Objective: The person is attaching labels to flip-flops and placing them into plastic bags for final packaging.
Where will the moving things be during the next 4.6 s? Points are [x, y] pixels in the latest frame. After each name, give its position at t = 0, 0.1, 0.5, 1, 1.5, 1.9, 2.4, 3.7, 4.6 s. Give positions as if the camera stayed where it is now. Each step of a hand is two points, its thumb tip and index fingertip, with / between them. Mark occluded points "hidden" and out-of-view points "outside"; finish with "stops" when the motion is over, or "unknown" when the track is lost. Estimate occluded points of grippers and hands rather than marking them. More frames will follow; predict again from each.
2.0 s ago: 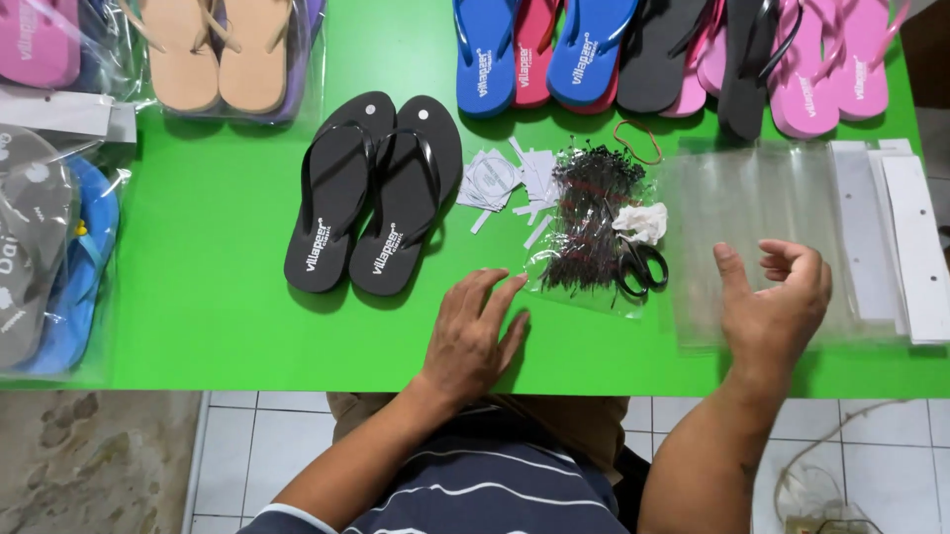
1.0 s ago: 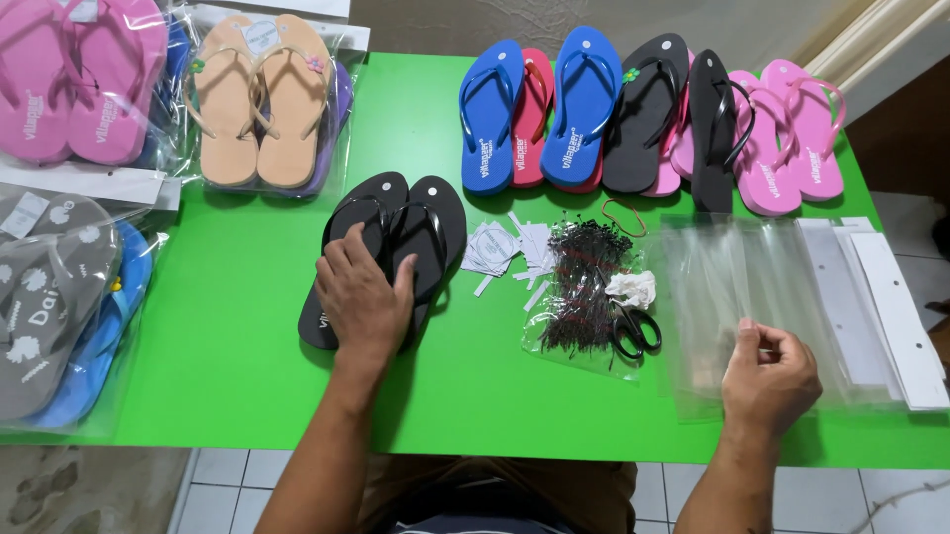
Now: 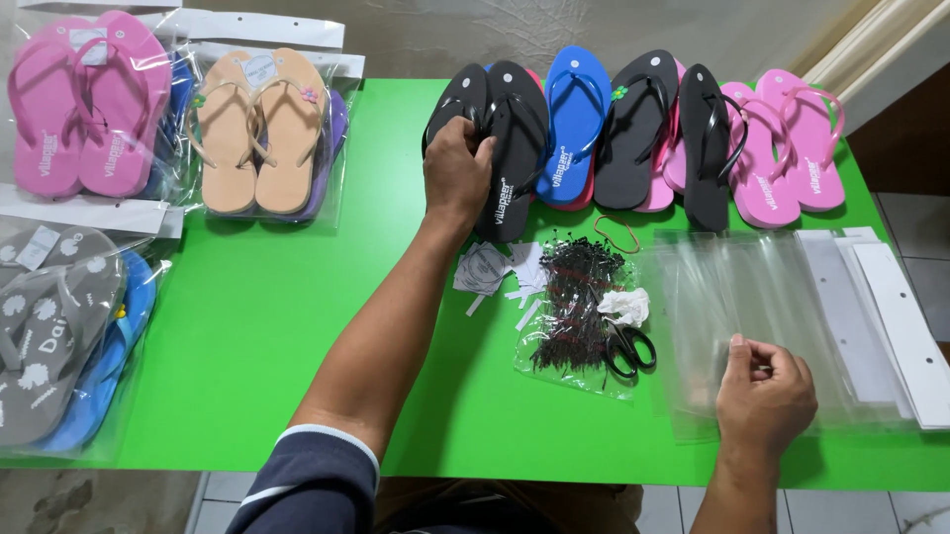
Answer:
black flip-flop (left foot): [454, 136] [458, 141] [448, 166] stops
clear plastic bag with white header: [764, 329] [765, 329] [752, 330] [588, 361] [595, 341] [558, 332] [371, 349] [352, 354] [342, 342]
left hand: [491, 139]/[476, 144] [494, 139]/[478, 134] [525, 251]/[493, 210] [510, 348]/[502, 323] [499, 377]/[512, 381] [397, 377]/[404, 386] [320, 361]/[277, 332] [485, 294]/[461, 238] [463, 293]/[460, 236]
right hand: [743, 339]/[747, 351] [743, 339]/[747, 351] [771, 342]/[774, 352] [665, 336]/[683, 339] [688, 336]/[725, 351] [682, 368]/[683, 365] [478, 372]/[498, 393] [475, 369]/[493, 388] [457, 308]/[474, 263]

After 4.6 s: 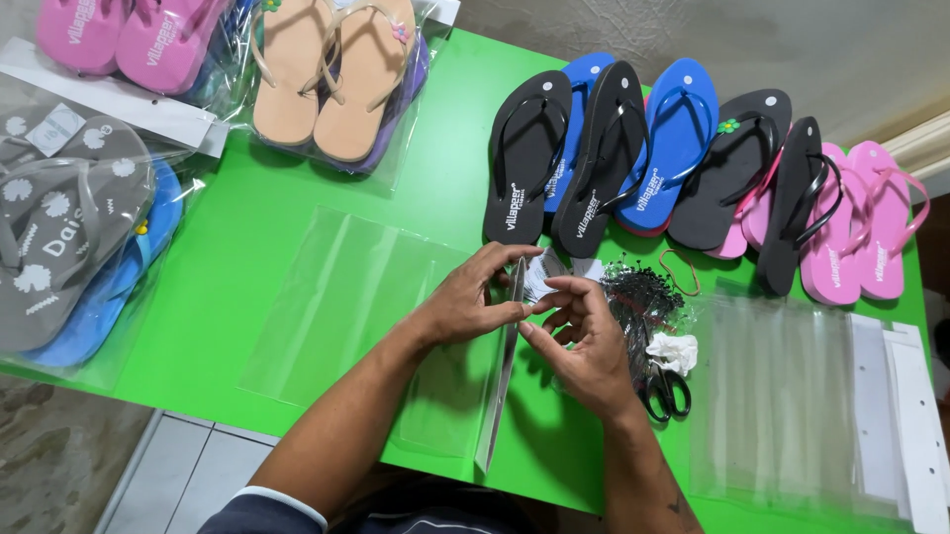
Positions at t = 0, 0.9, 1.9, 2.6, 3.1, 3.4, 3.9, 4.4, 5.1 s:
left hand: [532, 311]/[540, 248] [528, 298]/[551, 251] [546, 322]/[556, 269] [532, 322]/[563, 283] [535, 293]/[545, 269] [529, 283]/[538, 260] [509, 284]/[534, 258] [547, 288]/[541, 261] [558, 257]/[562, 240]
right hand: [522, 326]/[549, 282] [543, 308]/[542, 284] [550, 296]/[567, 287] [553, 297]/[566, 284] [546, 333]/[546, 326] [473, 491]/[510, 444] [484, 465]/[514, 461] [563, 408]/[576, 377] [612, 275]/[617, 270]

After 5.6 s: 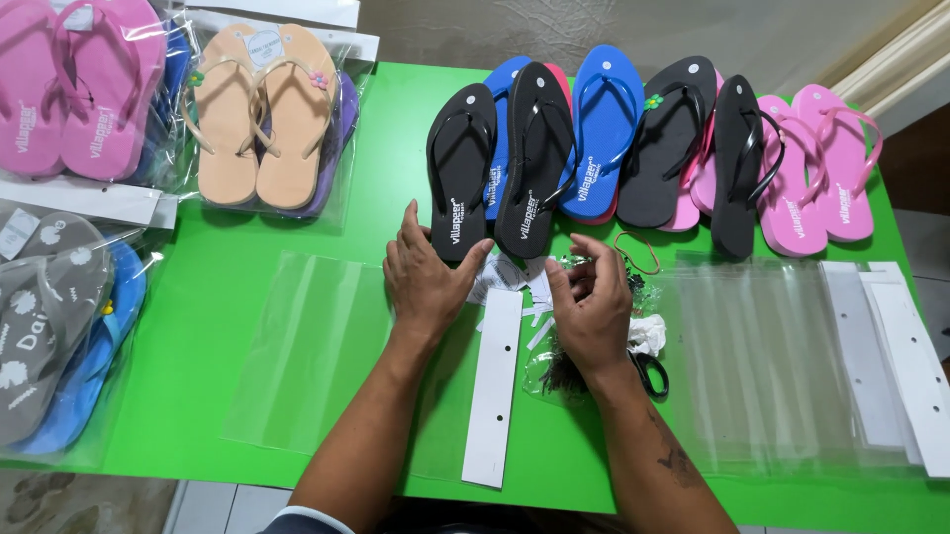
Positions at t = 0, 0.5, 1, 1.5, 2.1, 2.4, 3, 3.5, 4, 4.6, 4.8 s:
black flip-flop (left foot): [460, 172] [460, 167] [440, 174] [467, 153] [499, 161] [501, 164] [498, 167] [490, 150] [415, 305] [521, 390] [557, 409]
black flip-flop (right foot): [534, 159] [533, 158] [518, 165] [554, 167] [589, 176] [589, 177] [584, 180] [587, 171] [496, 348] [548, 491] [567, 509]
left hand: [489, 244]/[410, 204] [488, 247]/[405, 204] [457, 229]/[444, 233] [513, 254]/[487, 250] [531, 275]/[505, 275] [529, 277]/[506, 275] [531, 281]/[509, 275] [527, 278]/[509, 268] [418, 432]/[409, 405] [441, 510]/[448, 471] [461, 515]/[467, 471]
right hand: [553, 260]/[577, 239] [543, 209]/[576, 210] [501, 209]/[519, 220] [544, 235]/[548, 212] [571, 253]/[576, 248] [574, 254]/[577, 247] [570, 256]/[576, 244] [598, 268]/[577, 246] [656, 295]/[570, 238] [609, 368]/[592, 349] [649, 404]/[640, 378]

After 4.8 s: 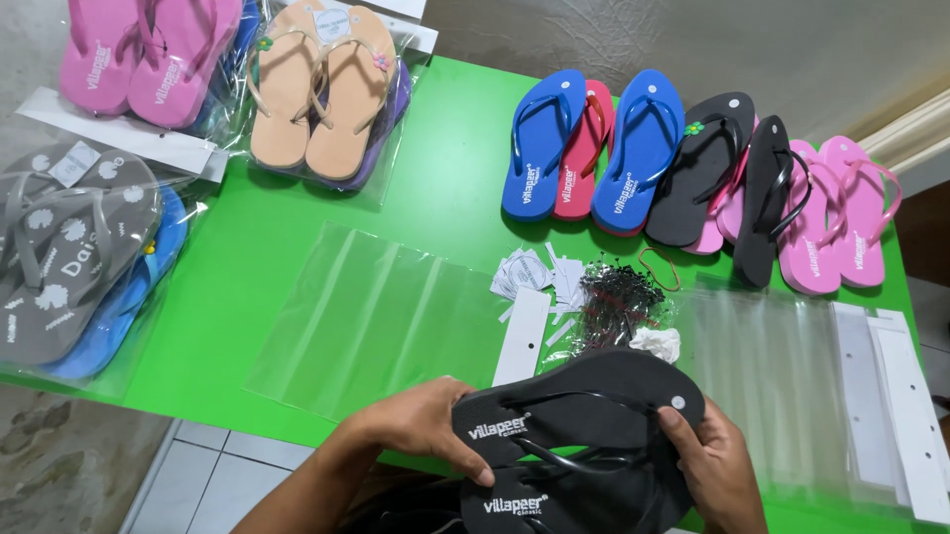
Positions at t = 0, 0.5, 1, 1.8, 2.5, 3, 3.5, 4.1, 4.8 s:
black flip-flop (left foot): [576, 403] [714, 405] [667, 383] [623, 352] [524, 337] [492, 328] [477, 322] [488, 302] [411, 278]
black flip-flop (right foot): [579, 497] [670, 484] [630, 475] [596, 444] [482, 412] [462, 400] [451, 389] [451, 372] [376, 339]
clear plastic bag with white header: [401, 338] [401, 338] [397, 344] [389, 341] [392, 341] [393, 332] [386, 321] [412, 298] [395, 335]
left hand: [485, 484]/[490, 446] [558, 393]/[525, 314] [502, 370]/[503, 310] [494, 366]/[512, 308] [519, 383]/[542, 320] [514, 375]/[534, 314] [490, 360]/[511, 296] [460, 380]/[490, 334] [502, 430]/[535, 397]
right hand: [666, 408]/[657, 385] [801, 459]/[813, 445] [754, 432]/[748, 414] [696, 395]/[702, 395] [590, 396]/[623, 362] [554, 395]/[579, 370] [530, 390]/[544, 377] [542, 374]/[540, 356] [446, 349]/[498, 325]

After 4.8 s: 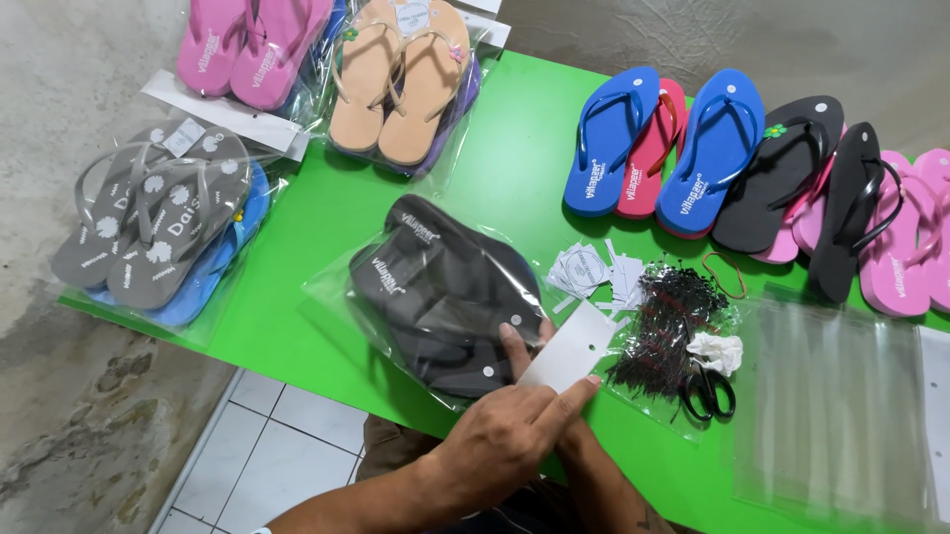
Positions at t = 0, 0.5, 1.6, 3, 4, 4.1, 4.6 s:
black flip-flop (left foot): [466, 264] [456, 270] [444, 265] stops
left hand: [557, 410]/[593, 380] [385, 283]/[354, 254] [345, 258]/[324, 235] [601, 270]/[591, 269] [607, 302]/[611, 280] [616, 325]/[612, 284] [522, 292]/[526, 265]
right hand: [498, 334]/[549, 317] [507, 395]/[530, 344] [577, 360]/[575, 350] [593, 382]/[588, 369] [637, 352]/[624, 363] [633, 353]/[622, 364] [644, 368]/[634, 387]

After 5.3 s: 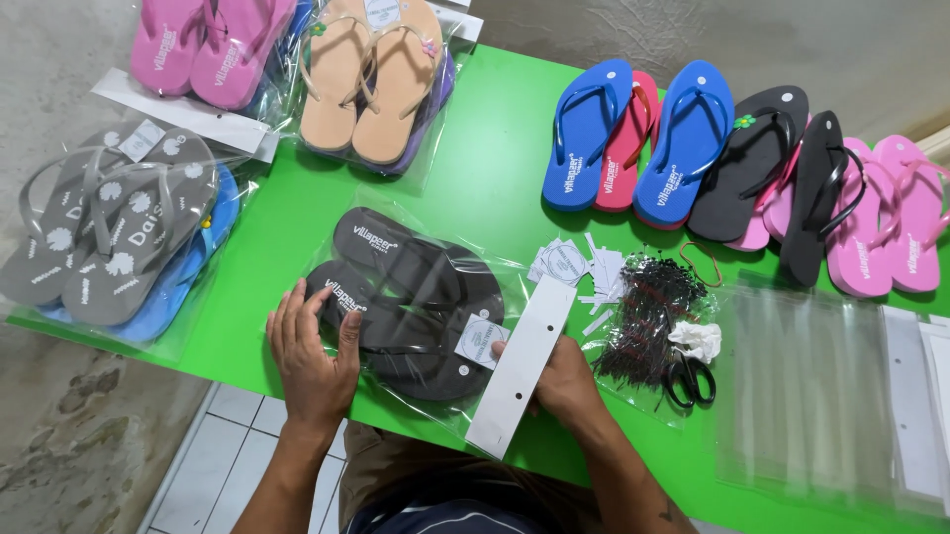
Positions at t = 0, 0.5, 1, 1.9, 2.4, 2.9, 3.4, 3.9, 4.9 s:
black flip-flop (left foot): [419, 264] [419, 264] [419, 264] [419, 264] [413, 287] [377, 320] [334, 346] [321, 353] [306, 50]
black flip-flop (right foot): [393, 332] [393, 332] [393, 332] [393, 332] [416, 361] [413, 381] [391, 398] [384, 415] [380, 64]
clear plastic bag with white header: [427, 314] [429, 318] [433, 318] [432, 318] [422, 320] [420, 340] [383, 356] [375, 364] [360, 51]
small white paper label: [482, 340] [473, 338] [473, 338] [473, 338] [478, 318] [457, 310] [437, 326] [428, 329] outside
left hand: [361, 315]/[330, 292] [372, 330]/[347, 285] [374, 328]/[353, 288] [541, 288]/[538, 257] [520, 245]/[507, 252] [415, 232]/[411, 222] [281, 406]/[290, 394] [288, 415]/[292, 406] [316, 80]/[314, 107]
right hand: [497, 353]/[505, 370] [592, 331]/[550, 345] [530, 354]/[548, 370] [525, 356]/[574, 313] [537, 354]/[577, 311] [538, 349]/[535, 336] [517, 366]/[518, 344] [525, 374]/[527, 345] [534, 355]/[521, 350]

